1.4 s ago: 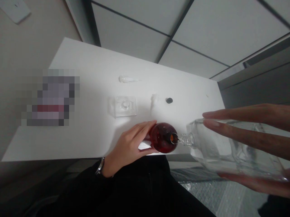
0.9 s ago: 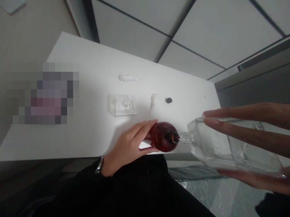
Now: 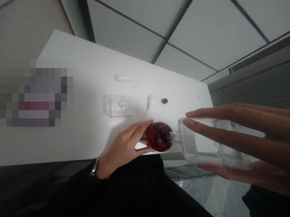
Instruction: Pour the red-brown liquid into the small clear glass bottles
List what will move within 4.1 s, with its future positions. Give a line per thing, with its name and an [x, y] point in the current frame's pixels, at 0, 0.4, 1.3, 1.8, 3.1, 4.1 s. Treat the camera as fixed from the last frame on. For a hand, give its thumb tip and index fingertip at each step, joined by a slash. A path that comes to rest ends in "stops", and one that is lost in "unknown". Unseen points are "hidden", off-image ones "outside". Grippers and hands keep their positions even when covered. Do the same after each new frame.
clear square glass bottle: [211, 142] [222, 149] [200, 148] [196, 148] [216, 153] [216, 151]
right hand: [211, 158]/[185, 129] [203, 156]/[182, 129] [190, 152]/[177, 135] [187, 152]/[172, 135] [192, 156]/[211, 129] [194, 162]/[230, 128]

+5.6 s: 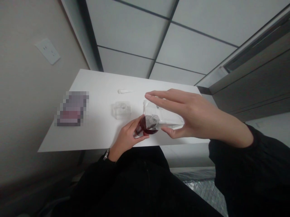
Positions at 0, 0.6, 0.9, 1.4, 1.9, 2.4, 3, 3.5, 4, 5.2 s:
amber bottle: [146, 126] [148, 125] [148, 125] [148, 125] [148, 125] [148, 125] [148, 125] [148, 126] [165, 125] [175, 130]
clear square glass bottle: [161, 115] [174, 122] [167, 119] [147, 109] [142, 108] stops
clear square glass bottle: [121, 110] [121, 110] [121, 110] [122, 110] [125, 109] [127, 108] [129, 107] [129, 107] [129, 107] [134, 129]
left hand: [149, 136]/[145, 116] [149, 137]/[144, 116] [133, 131]/[126, 109] [121, 118]/[118, 105] [121, 120]/[119, 105] [121, 118]/[117, 106] [123, 116]/[119, 121] [124, 118]/[122, 121] [127, 119]/[114, 99] [132, 138]/[129, 120]
right hand: [157, 133]/[144, 104] [177, 130]/[179, 111] [168, 125]/[171, 111] [147, 118]/[150, 105] [156, 102]/[155, 91] [156, 96]/[151, 94] [162, 133]/[164, 120] [142, 134]/[151, 118] [158, 130]/[166, 120] [165, 135]/[176, 123]

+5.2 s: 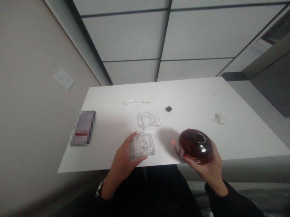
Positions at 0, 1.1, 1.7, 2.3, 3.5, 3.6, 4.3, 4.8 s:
amber bottle: [194, 146] [177, 148] [173, 147] [171, 146] [171, 145] stops
clear square glass bottle: [143, 145] [151, 148] stops
left hand: [142, 155]/[136, 135] [151, 159]/[145, 133] stops
right hand: [182, 153]/[195, 135] [181, 157]/[179, 138] [180, 156]/[175, 135] [179, 155]/[171, 134] [182, 154]/[169, 136] [183, 154]/[170, 137] [185, 153]/[173, 136] [184, 153]/[173, 134]

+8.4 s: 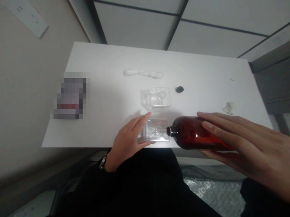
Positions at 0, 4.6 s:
amber bottle: [199, 133] [205, 134]
right hand: [204, 144]/[205, 122] [211, 147]/[207, 123]

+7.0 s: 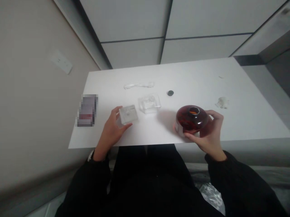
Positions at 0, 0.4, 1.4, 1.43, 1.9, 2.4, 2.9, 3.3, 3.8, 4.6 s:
clear square glass bottle: [150, 104] [150, 104] [158, 128] [158, 128] [158, 128] stops
left hand: [132, 123]/[123, 108] [136, 116]/[125, 91] [157, 138]/[153, 117] [157, 138]/[153, 117] [159, 139]/[155, 116] [159, 139]/[155, 114] [159, 139]/[155, 113] [159, 139]/[155, 113] [158, 139]/[155, 114] [158, 139]/[155, 117]
right hand: [180, 134]/[202, 114] [184, 132]/[206, 114] [191, 133]/[188, 118] [191, 133]/[187, 117] [189, 131]/[184, 119] [192, 130]/[179, 117] [194, 131]/[178, 116] [202, 130]/[182, 117] [207, 129]/[184, 116] [208, 129]/[184, 116]

